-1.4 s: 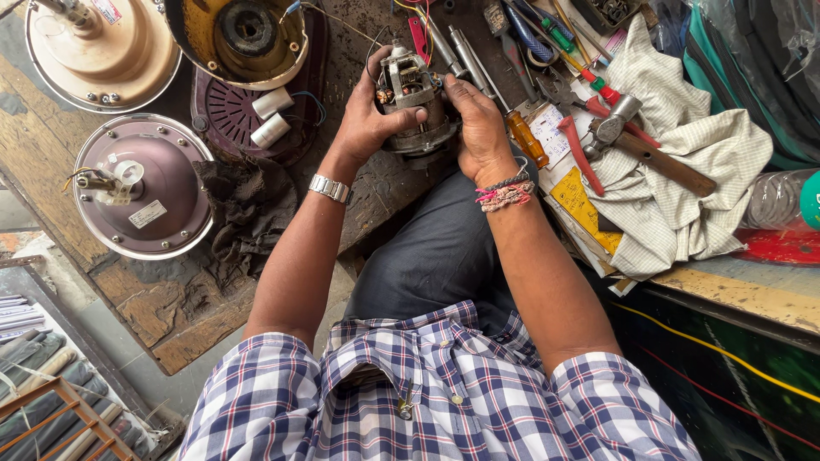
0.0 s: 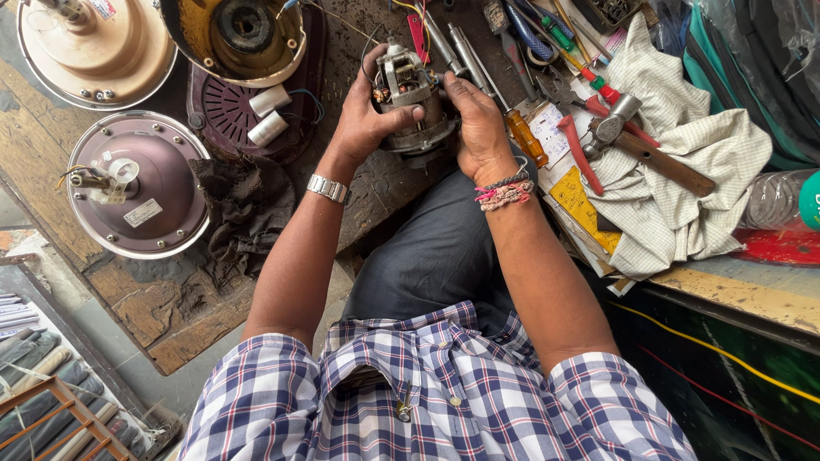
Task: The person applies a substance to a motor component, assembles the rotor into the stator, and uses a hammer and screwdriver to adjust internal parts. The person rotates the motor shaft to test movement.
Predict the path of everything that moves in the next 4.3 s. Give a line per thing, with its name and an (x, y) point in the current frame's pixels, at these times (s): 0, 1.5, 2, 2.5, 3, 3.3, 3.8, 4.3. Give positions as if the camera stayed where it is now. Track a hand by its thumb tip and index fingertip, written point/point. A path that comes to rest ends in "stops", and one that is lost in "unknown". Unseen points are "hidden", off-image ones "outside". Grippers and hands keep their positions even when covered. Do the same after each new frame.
small metal electric motor: (411, 102) (388, 93) (404, 98) (402, 86) (403, 81) (408, 81) stops
left hand: (419, 116)/(385, 44) (346, 76)/(365, 86) (385, 62)/(361, 71) (412, 122)/(357, 63) (418, 96)/(371, 29) (416, 96)/(374, 44) (418, 92)/(380, 33) (415, 86)/(377, 24)
right hand: (454, 76)/(435, 79) (385, 148)/(427, 57) (427, 88)/(447, 83) (423, 85)/(452, 78) (446, 72)/(474, 56) (473, 65)/(482, 51) (472, 72)/(475, 60) (537, 63)/(543, 62)

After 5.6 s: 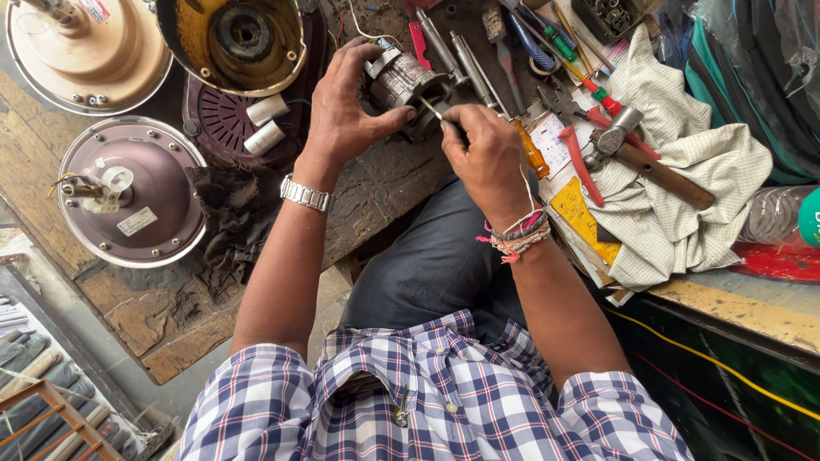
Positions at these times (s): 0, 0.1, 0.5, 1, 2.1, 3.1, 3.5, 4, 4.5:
long screwdriver with amber handle: (523, 133) (523, 133) (523, 133) (523, 133) (523, 133) (512, 124) (526, 116) (508, 178) (497, 184)
left hand: (409, 114)/(376, 50) (408, 114)/(375, 49) (408, 114)/(374, 49) (408, 116)/(375, 54) (408, 119)/(390, 66) (406, 117)/(384, 53) (406, 117)/(388, 57) (407, 117)/(389, 60) (408, 118)/(393, 72)
right hand: (445, 125)/(452, 119) (442, 123)/(450, 115) (429, 127)/(454, 115) (428, 124)/(447, 116) (423, 103)/(434, 100) (507, 135)/(528, 110) (533, 128)/(542, 110) (524, 224)/(542, 201) (516, 227)/(530, 206)

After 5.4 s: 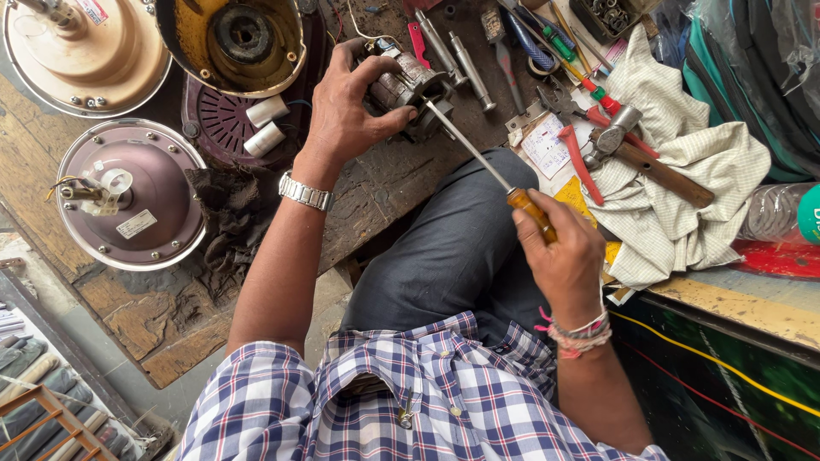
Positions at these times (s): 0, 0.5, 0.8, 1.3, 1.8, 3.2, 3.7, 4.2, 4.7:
long screwdriver with amber handle: (496, 175) (494, 171) (496, 168) (492, 173) (497, 170) (516, 172) (513, 175) (505, 175) (501, 171)
left hand: (410, 114)/(394, 67) (410, 116)/(387, 49) (410, 116)/(386, 49) (410, 115)/(387, 52) (411, 112)/(385, 48) (416, 113)/(392, 48) stops
right hand: (517, 212)/(529, 194) (522, 202)/(535, 193) (525, 202)/(536, 198) (524, 202)/(532, 196) (526, 210)/(539, 197) (533, 218)/(551, 198) (532, 224)/(550, 200) (528, 221)/(540, 198) (524, 217)/(536, 194)

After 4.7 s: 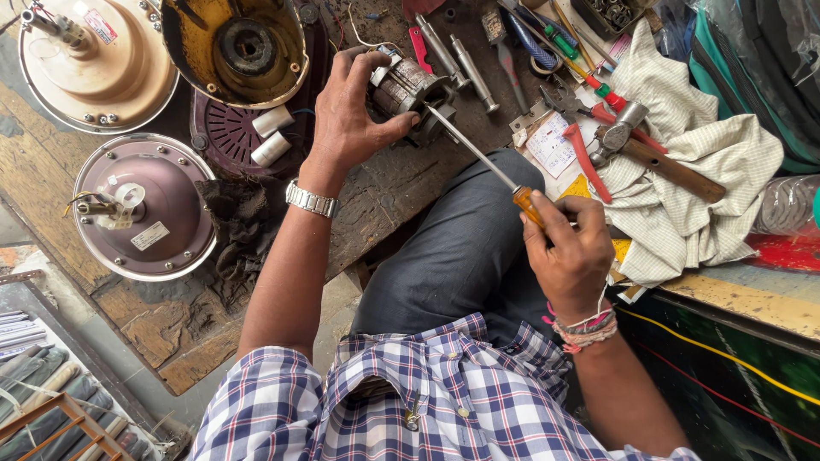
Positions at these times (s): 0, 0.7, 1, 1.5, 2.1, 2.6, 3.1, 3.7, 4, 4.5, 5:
right hand: (523, 216)/(534, 193) (529, 204)/(519, 201) (532, 199)/(529, 198) (533, 202)/(530, 194) (530, 203)/(540, 186) (519, 208)/(533, 188) (523, 198)/(530, 184) (528, 197)/(517, 198) (522, 196)/(518, 193) (523, 198)/(510, 202) (524, 207)/(528, 193)

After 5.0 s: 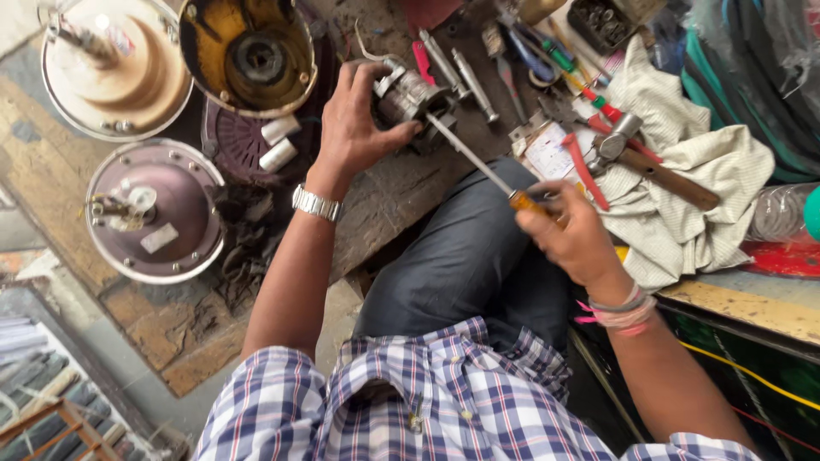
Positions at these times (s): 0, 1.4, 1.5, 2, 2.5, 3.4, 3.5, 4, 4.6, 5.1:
right hand: (526, 211)/(530, 197) (524, 206)/(526, 198) (522, 205)/(513, 206) (516, 216)/(519, 202) (524, 209)/(537, 189) (519, 209)/(521, 204) (519, 209)/(508, 212) (522, 210)/(523, 201) stops

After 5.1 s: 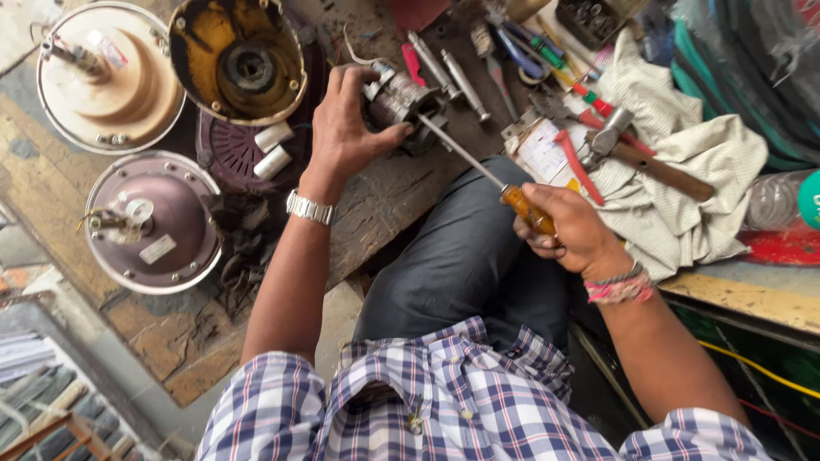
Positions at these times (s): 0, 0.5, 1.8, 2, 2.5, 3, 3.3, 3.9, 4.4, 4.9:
right hand: (522, 198)/(513, 200) (516, 208)/(515, 199) (517, 209)/(525, 192) (525, 198)/(523, 199) (529, 191)/(522, 195) (519, 202)/(514, 201) (522, 201)/(527, 187) (515, 204)/(526, 183) stops

